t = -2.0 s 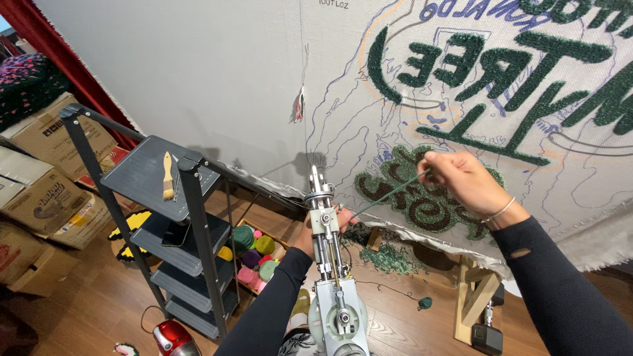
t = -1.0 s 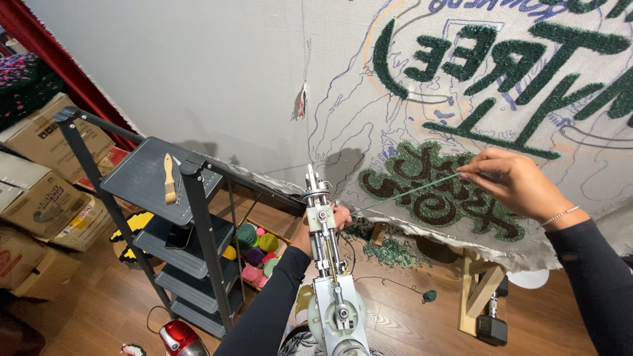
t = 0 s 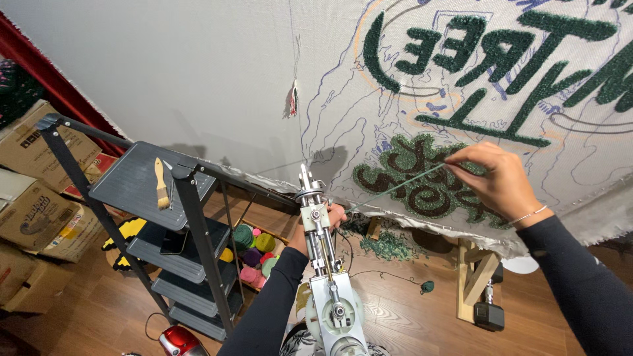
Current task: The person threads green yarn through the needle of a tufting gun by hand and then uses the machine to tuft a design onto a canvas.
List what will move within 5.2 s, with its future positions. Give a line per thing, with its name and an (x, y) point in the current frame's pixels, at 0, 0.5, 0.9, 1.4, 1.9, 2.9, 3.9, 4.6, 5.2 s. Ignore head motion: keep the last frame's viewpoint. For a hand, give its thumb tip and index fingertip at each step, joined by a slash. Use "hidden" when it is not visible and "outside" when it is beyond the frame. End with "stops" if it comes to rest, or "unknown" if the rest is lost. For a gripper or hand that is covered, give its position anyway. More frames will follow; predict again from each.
white and silver tufting gun: (327, 275) (330, 275) (331, 274) (337, 272) (341, 272) (347, 272) (341, 255) (305, 215) (303, 199)
green yarn strand: (404, 184) (413, 194) (418, 199) (391, 211) (364, 206) (364, 201) (348, 193) (314, 178) (316, 158)
left hand: (340, 211)/(343, 219) (345, 212)/(346, 220) (346, 212)/(348, 219) (352, 211)/(357, 214) (354, 212)/(359, 207) (341, 211)/(346, 203) (337, 190)/(346, 175) (319, 171)/(315, 166) (307, 147)/(323, 151)
right hand: (449, 170)/(449, 161) (469, 187)/(467, 180) (480, 181)/(489, 201) (420, 189)/(406, 189) (370, 209)/(372, 197) (356, 211)/(356, 189) (354, 180)/(351, 180) (314, 76)/(321, 74) (298, 90)/(305, 91)

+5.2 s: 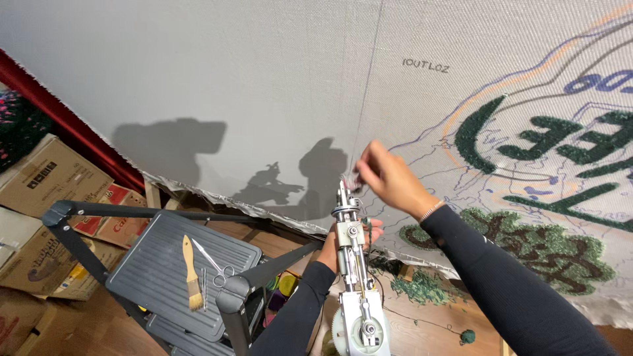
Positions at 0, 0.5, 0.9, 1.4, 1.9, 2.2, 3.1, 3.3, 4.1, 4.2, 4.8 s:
white and silver tufting gun: (357, 285) (376, 291) (381, 296) (386, 300) stops
green yarn strand: (369, 232) (392, 237) (399, 239) (405, 241) (405, 244) (405, 243) (406, 241) (407, 242) (404, 241) (404, 242) (417, 246)
wire threader with red and white tassel: (353, 182) (351, 213) (358, 220) (366, 230) (366, 232) (369, 229) (377, 220) (376, 214) (365, 212) stops
left hand: (358, 220)/(376, 222) (385, 230)/(395, 230) (384, 227)/(392, 239) (382, 226)/(399, 236) (390, 230)/(406, 237) (389, 230)/(405, 240) (387, 225)/(402, 238) (390, 230)/(401, 241) (394, 234)/(411, 237) stops
right hand: (358, 165)/(365, 164) (374, 198)/(373, 193) (381, 202)/(378, 196) (388, 209)/(383, 204) (389, 206)/(382, 205) (393, 209)/(385, 202) (399, 217)/(388, 205) (393, 209)/(385, 206) (439, 215)/(420, 201) (442, 217)/(424, 200) (440, 239)/(422, 216)

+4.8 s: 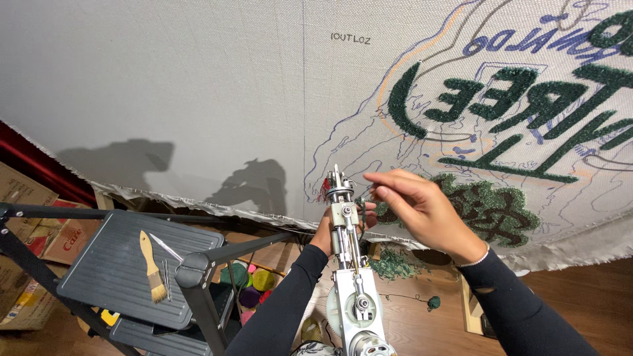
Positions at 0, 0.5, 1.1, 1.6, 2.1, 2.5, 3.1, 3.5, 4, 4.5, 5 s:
white and silver tufting gun: (351, 270) (353, 271) (355, 272) (357, 272) (359, 273) (359, 273) (347, 270) (351, 267) (340, 263) stops
green yarn strand: (364, 205) (364, 203) (369, 202) (370, 196) (369, 197) (368, 198) (359, 207) (363, 205) (348, 201) (341, 204) (347, 205)
wire threader with red and white tassel: (325, 187) (326, 184) (331, 188) (328, 189) (337, 182) hidden hidden hidden (364, 240) (373, 248) (407, 246)
left hand: (351, 204)/(371, 207) (358, 209)/(365, 211) (361, 209)/(371, 210) (362, 209)/(374, 212) (365, 212)/(374, 213) (375, 218)/(376, 211) (363, 214)/(359, 209) (356, 201)/(361, 202) (333, 199)/(343, 205) (341, 210)/(339, 207) (344, 207)/(348, 199)
right hand: (382, 194)/(366, 177) (376, 214)/(366, 189) (381, 205)/(374, 185) (373, 191)/(363, 170) (355, 177)/(343, 168) (359, 178)/(349, 176) (419, 200)/(418, 199) (381, 212)/(378, 213) (369, 204)/(365, 207) (358, 200)/(353, 204) (368, 208)/(364, 211)

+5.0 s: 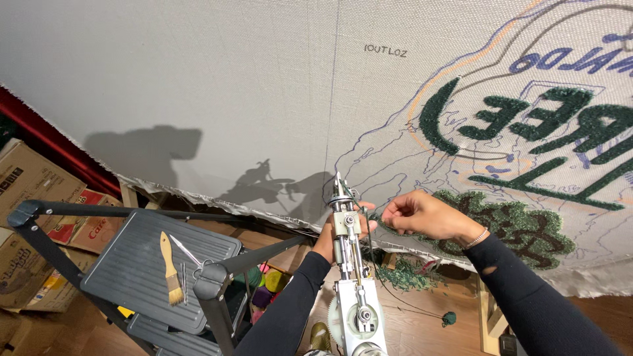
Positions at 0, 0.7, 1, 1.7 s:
green yarn strand: (367, 218) (376, 217) (372, 219) (352, 225)
wire threader with red and white tassel: (429, 266) (429, 270) (401, 274) (309, 152)
left hand: (363, 218)/(368, 210) (375, 224)/(375, 225) (370, 224)/(367, 224) (341, 219)/(341, 220)
right hand: (390, 223)/(385, 225) (390, 224)/(388, 229) (402, 202)/(395, 206) (353, 107)/(351, 107)

